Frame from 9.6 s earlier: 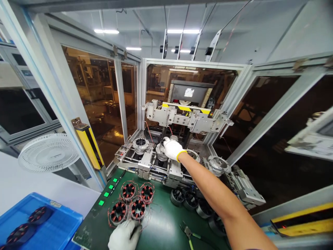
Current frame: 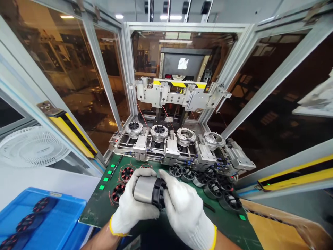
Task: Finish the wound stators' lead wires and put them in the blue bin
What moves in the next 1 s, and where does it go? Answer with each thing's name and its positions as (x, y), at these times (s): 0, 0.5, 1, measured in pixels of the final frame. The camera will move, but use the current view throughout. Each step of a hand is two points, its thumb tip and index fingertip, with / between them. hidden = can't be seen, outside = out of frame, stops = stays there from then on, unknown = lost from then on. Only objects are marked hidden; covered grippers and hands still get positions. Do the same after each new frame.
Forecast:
silver stator core: (145, 190) (138, 187) (112, 185)
black plastic insulator cap: (159, 194) (151, 187) (117, 172)
left hand: (152, 215)/(147, 177) (146, 201)/(143, 172) (97, 180)/(114, 168)
right hand: (168, 191)/(161, 173) (155, 164)/(148, 151) (116, 204)/(118, 163)

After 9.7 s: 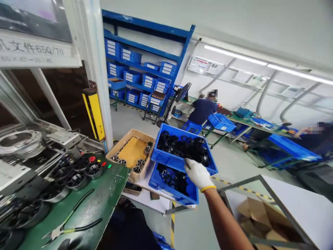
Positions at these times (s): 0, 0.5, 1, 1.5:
silver stator core: hidden hidden (43, 232) outside
black plastic insulator cap: hidden hidden (122, 156) outside
right hand: (185, 163)/(184, 159) (186, 152)/(181, 150) (122, 159)/(122, 150) outside

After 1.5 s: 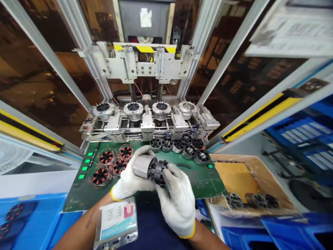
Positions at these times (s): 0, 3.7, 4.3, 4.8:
silver stator core: (143, 167) (142, 161) (126, 170) (123, 164)
black plastic insulator cap: (159, 172) hidden (114, 169) (111, 163)
black plastic insulator cap: hidden hidden (138, 176) (136, 167)
left hand: (154, 188)/(148, 148) (140, 180)/(141, 147) (135, 194)/(126, 154) (132, 181)/(124, 150)

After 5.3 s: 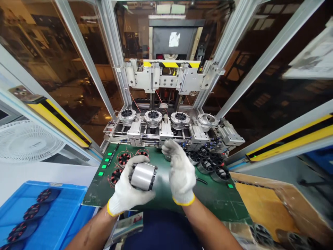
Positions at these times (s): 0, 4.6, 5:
silver stator core: (143, 176) (207, 120) (207, 120)
black plastic insulator cap: (154, 178) (207, 117) (207, 117)

